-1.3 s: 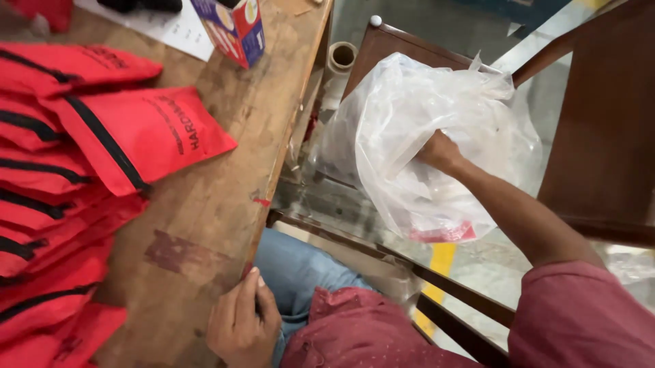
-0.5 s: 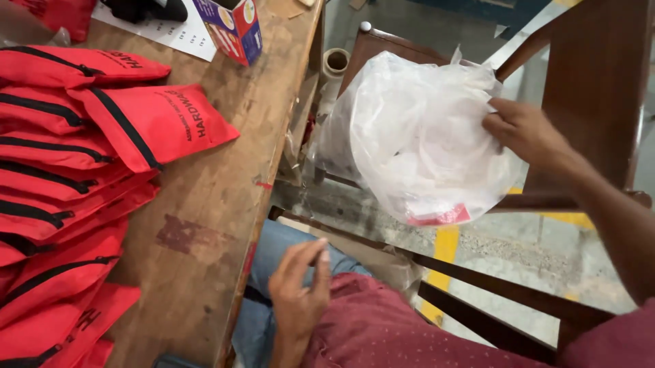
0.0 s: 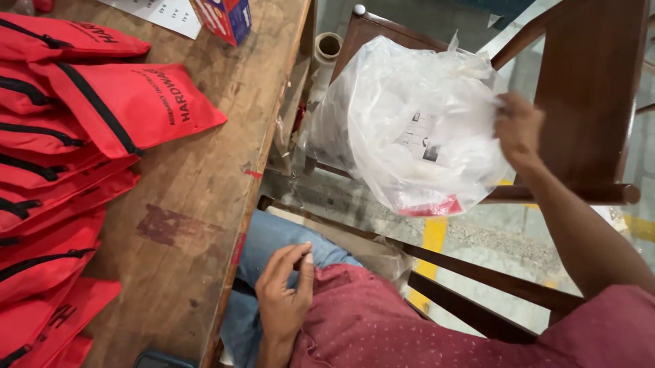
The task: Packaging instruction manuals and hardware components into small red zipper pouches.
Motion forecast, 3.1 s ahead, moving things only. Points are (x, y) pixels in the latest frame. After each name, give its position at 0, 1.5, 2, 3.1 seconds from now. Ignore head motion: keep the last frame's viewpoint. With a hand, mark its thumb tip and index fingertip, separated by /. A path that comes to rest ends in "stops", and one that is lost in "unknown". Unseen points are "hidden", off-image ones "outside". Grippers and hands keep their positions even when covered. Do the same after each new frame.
large translucent plastic bag: (407, 128) (416, 106) stops
instruction manual in clear plastic sleeve: (422, 138) (374, 177) (371, 174) (415, 225)
left hand: (306, 256)/(305, 245) (317, 203)/(348, 190) (360, 206)/(363, 184) (352, 236)/(366, 239)
right hand: (503, 118)/(496, 99) (432, 129)/(416, 123) (404, 188)/(395, 192) (423, 208)/(409, 207)

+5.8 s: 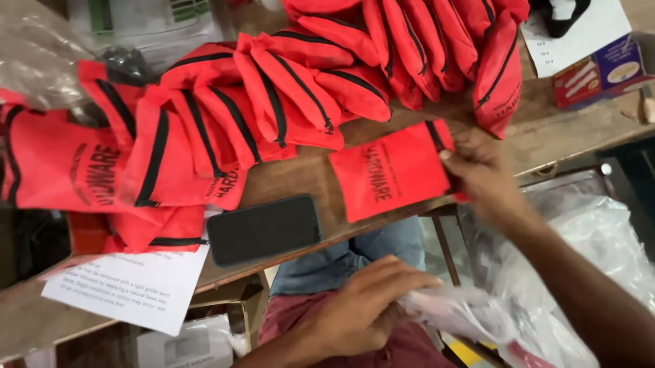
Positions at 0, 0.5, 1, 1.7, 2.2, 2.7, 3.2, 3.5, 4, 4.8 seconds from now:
instruction manual in clear plastic sleeve: (455, 312) (476, 253) (474, 259) (512, 196) (474, 184) (463, 200) (456, 208) (462, 194) hidden hidden
red zipper hardware pouch: (394, 171) (404, 177) (404, 177) (401, 182) (402, 180) (395, 189) (408, 194) (403, 192) (401, 198) (400, 192)
left hand: (402, 310)/(433, 284) (452, 266)/(469, 231) (458, 257)/(449, 220) (423, 201)/(446, 187) (417, 201)/(439, 189) (418, 201)/(440, 182) (446, 211)/(457, 198) (441, 207)/(452, 193) (444, 208)/(459, 199) (430, 250)/(424, 239)
right hand: (446, 155)/(448, 149) (475, 281)/(462, 230) (462, 280)/(464, 235) (527, 194)/(524, 172) (483, 184)/(481, 161) (463, 194)/(450, 174) (441, 191)/(438, 177) (478, 210)/(478, 173) (451, 207)/(442, 194) (446, 236)/(442, 220)

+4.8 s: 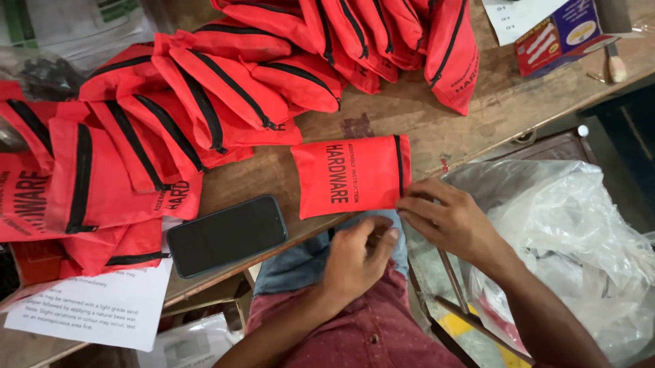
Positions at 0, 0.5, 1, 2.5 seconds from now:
red zipper hardware pouch: (353, 176) (347, 186) (355, 198) hidden
left hand: (392, 230)/(387, 220) (391, 233)/(398, 247) (389, 258)/(395, 271) (349, 280)/(351, 274)
right hand: (405, 215)/(399, 199) (400, 193)/(400, 186) (403, 219)/(389, 187) (605, 215)/(628, 177)

